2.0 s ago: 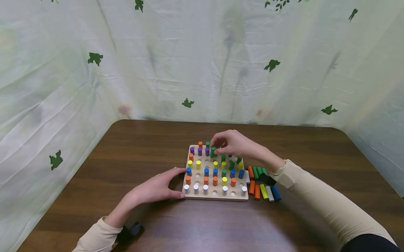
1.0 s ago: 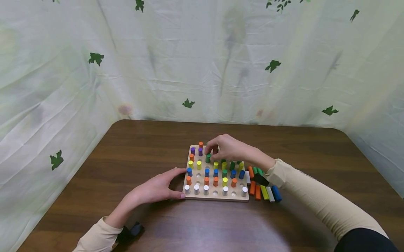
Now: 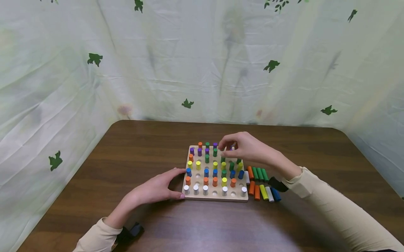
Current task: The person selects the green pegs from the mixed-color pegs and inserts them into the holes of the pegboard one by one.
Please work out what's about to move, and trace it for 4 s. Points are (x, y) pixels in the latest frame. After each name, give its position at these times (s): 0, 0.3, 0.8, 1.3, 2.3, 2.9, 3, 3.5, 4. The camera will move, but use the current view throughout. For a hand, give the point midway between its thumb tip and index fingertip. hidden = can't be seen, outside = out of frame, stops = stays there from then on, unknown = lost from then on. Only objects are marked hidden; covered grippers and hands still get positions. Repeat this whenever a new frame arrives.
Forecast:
green peg: (264, 174) (264, 174) (264, 174) (265, 176) (264, 160) (251, 166) (249, 171) (245, 180) (244, 182)
right hand: (215, 153) (228, 155) (246, 163) (255, 169) (256, 162) (245, 166) (242, 170) (239, 179) (238, 182)

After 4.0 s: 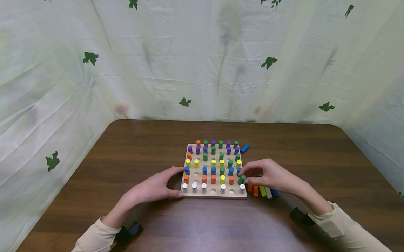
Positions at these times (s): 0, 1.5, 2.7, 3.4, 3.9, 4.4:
green peg: hidden (257, 169) (251, 171) (236, 183) (234, 187) (233, 188)
right hand: (236, 179) (250, 169) (244, 170) (231, 182) (229, 186) (228, 187)

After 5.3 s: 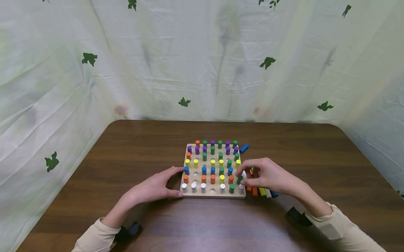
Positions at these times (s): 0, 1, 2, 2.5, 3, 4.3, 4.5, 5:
green peg: (255, 172) (252, 169) (251, 164) (248, 165) (239, 163) (214, 185) stops
right hand: (233, 180) (246, 165) (244, 164) (243, 163) (235, 162) (210, 184) stops

